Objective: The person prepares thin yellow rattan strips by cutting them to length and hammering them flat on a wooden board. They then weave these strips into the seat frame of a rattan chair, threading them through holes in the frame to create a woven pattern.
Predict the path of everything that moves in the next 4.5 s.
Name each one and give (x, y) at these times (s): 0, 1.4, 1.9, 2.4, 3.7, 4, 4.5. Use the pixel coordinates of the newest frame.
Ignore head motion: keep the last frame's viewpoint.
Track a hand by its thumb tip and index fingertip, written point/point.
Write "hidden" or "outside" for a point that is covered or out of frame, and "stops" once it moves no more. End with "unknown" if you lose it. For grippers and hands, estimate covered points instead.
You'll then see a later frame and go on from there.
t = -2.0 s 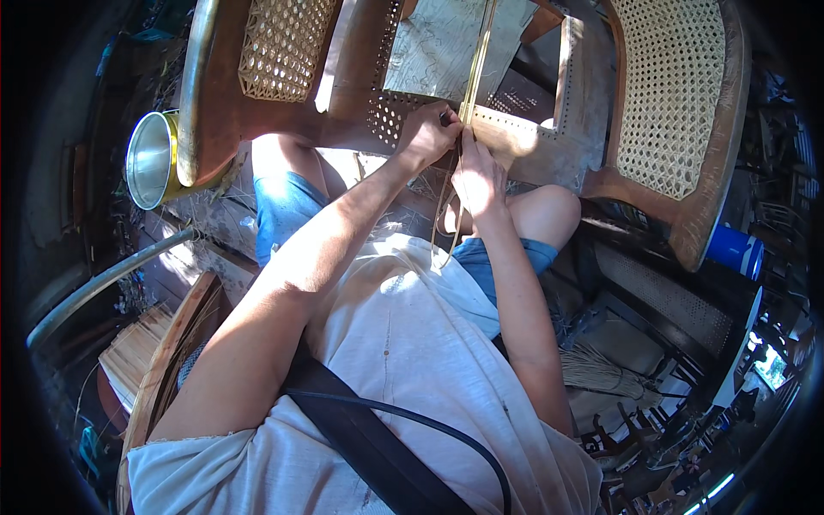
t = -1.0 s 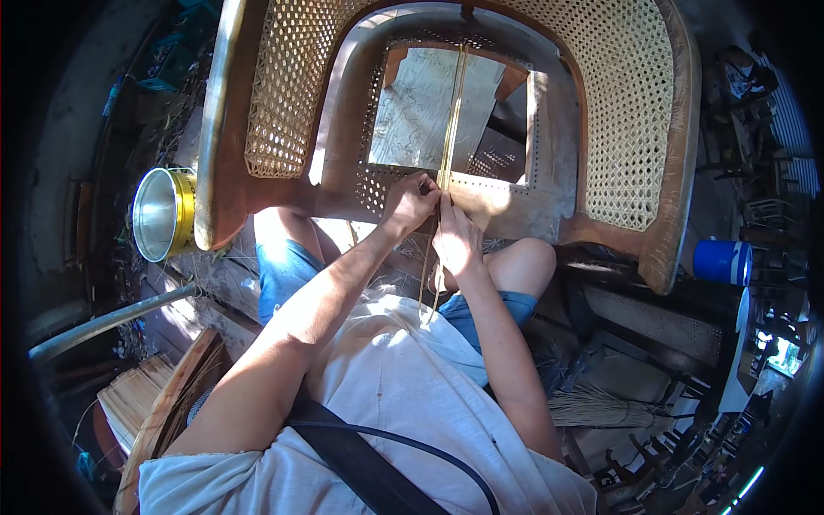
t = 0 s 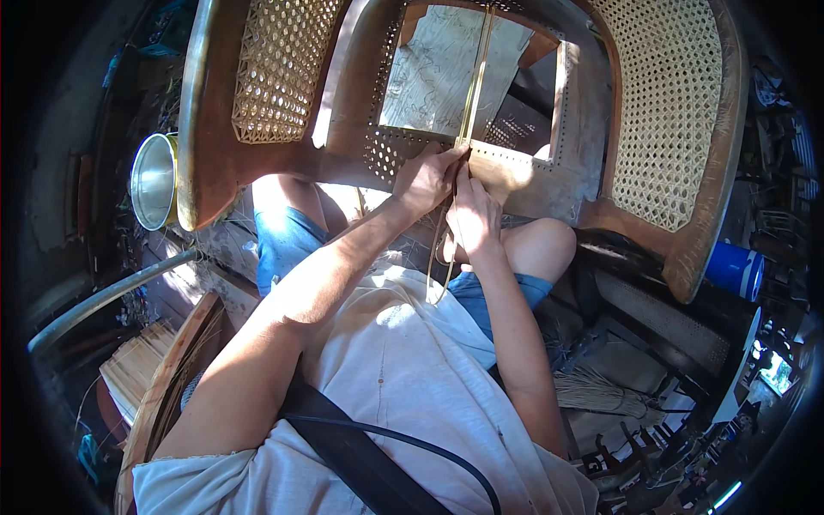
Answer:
thin yellow rattan strip: (467, 122) (445, 104) (493, 44) (474, 24) (438, 145) (468, 45) (580, 366)
left hand: (458, 164)/(464, 148) (369, 245)/(369, 254) (343, 240)/(348, 246) (364, 213)/(371, 217) (375, 236)/(386, 239) (409, 400)/(428, 391) (353, 391)/(387, 374)
right hand: (458, 197)/(467, 164) (499, 22)/(502, 18) (494, 22)/(497, 21) (488, 48)/(484, 46) (462, 80)/(463, 88) outside unknown

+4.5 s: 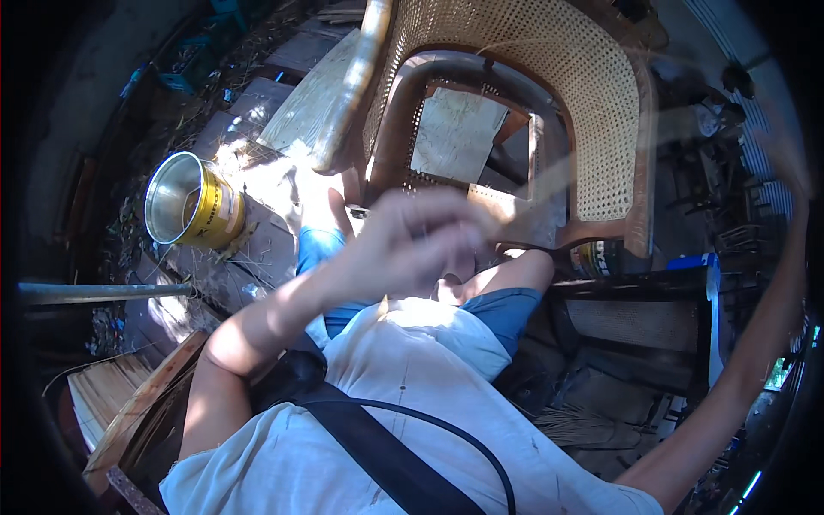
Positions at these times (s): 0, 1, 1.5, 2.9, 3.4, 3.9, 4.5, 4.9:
thin yellow rattan strip: (579, 165) outside hidden outside outside outside hidden outside
small steel knife: hidden hidden hidden (44, 247) hidden hidden hidden outside
left hand: (479, 248)/(491, 246) outside unknown

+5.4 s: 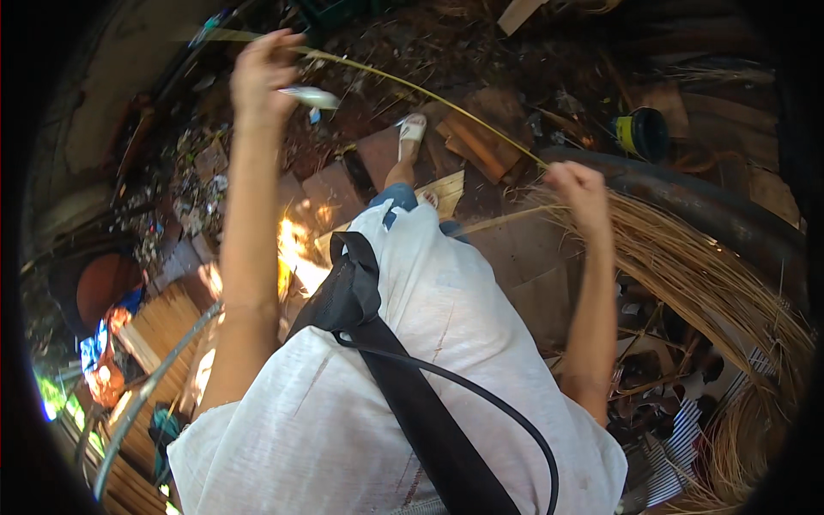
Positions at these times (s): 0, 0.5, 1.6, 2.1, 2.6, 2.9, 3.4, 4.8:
thin yellow rattan strip: (431, 97) outside outside outside outside outside outside outside
dark metal hammer: hidden hidden outside outside outside outside outside (587, 13)
small steel knife: (309, 97) (180, 131) outside hidden hidden hidden hidden outside
left hand: (273, 37)/(281, 32) (144, 122)/(149, 115) outside outside outside outside outside outside

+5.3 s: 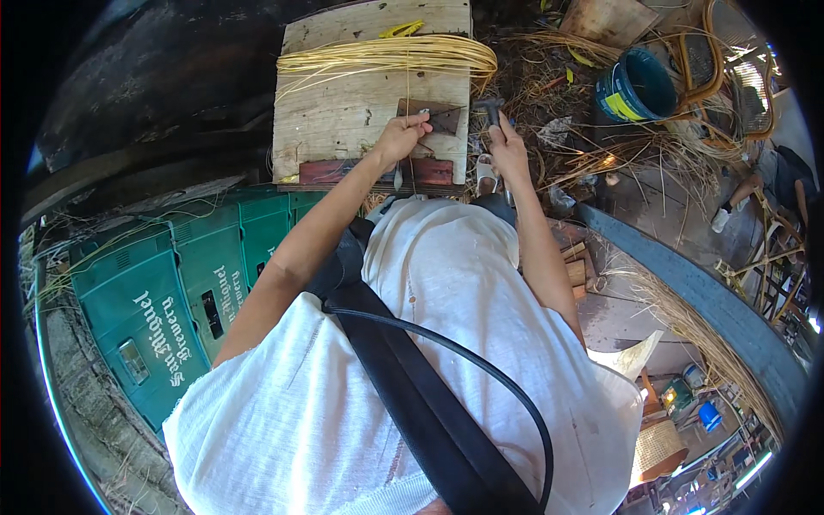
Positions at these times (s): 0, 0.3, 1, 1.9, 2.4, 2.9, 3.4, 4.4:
thin yellow rattan strip: (408, 95) (409, 95) (416, 97) (418, 95) (418, 95) (418, 94) (419, 94) (304, 73)
dark metal hammer: (497, 134) (498, 136) (454, 192) (449, 185) (493, 156) (499, 149) (500, 150) (379, 77)
small steel knife: (398, 176) (398, 176) (393, 171) (392, 170) (392, 172) (394, 172) (394, 173) (379, 155)
left hand: (422, 129)/(428, 119) (423, 129)/(429, 116) (423, 131)/(431, 116) (424, 133)/(432, 117) (425, 133)/(432, 116) (425, 134)/(432, 117) (426, 134)/(432, 117) (286, 89)/(335, 85)
right hand: (493, 129)/(497, 119) (493, 130)/(499, 113) (463, 169)/(462, 174) (457, 165)/(455, 171) (492, 135)/(495, 125) (496, 129)/(505, 115) (492, 134)/(497, 117) (382, 100)/(370, 103)

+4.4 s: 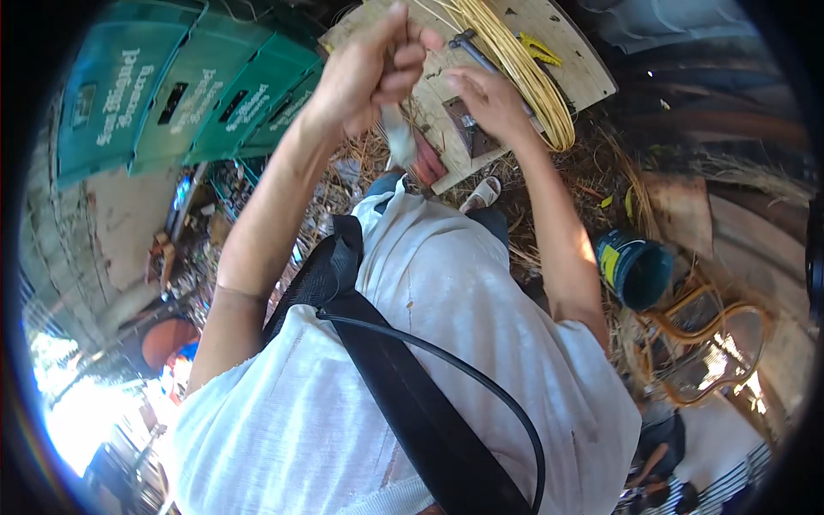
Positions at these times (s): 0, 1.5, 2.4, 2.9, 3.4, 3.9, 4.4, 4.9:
thin yellow rattan strip: (425, 10) outside (465, 97) (455, 86) (470, 113) (480, 138) (496, 172) (499, 177)
dark metal hammer: (482, 61) (495, 74) stops
small steel knife: (398, 135) (254, 18) (382, 31) hidden hidden hidden hidden hidden
left hand: (396, 7)/(435, 46) outside (403, 32)/(408, 43) (444, 109)/(443, 114) (471, 140)/(458, 140) stops
right hand: (459, 82)/(451, 72) (568, 143)/(565, 128) (506, 139)/(506, 146) (474, 115)/(481, 120) (490, 148)/(497, 153) (492, 161)/(497, 161) (544, 258)/(554, 234) (524, 215)/(520, 212)

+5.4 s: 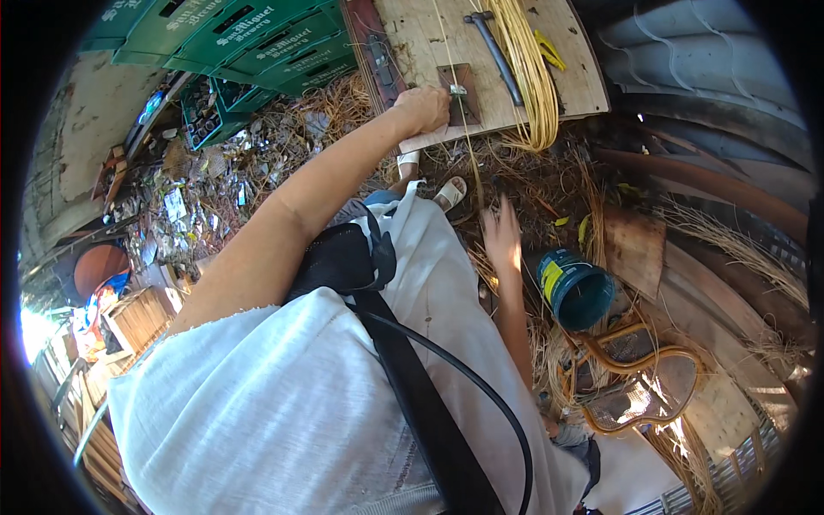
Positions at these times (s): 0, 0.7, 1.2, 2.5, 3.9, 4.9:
thin yellow rattan strip: (472, 161) hidden hidden (546, 153) (541, 151) hidden
dark metal hammer: (497, 55) (497, 55) (504, 55) (459, 174) (461, 172) (483, 184)
left hand: (449, 105)/(436, 104) (446, 108)/(438, 106) (453, 103)/(444, 96) (449, 95)/(458, 94) stops
right hand: (490, 213)/(506, 198) (511, 343)/(509, 346) (501, 61)/(506, 55) (469, 163)/(485, 160) (471, 163)/(468, 160) (467, 184)/(470, 169)

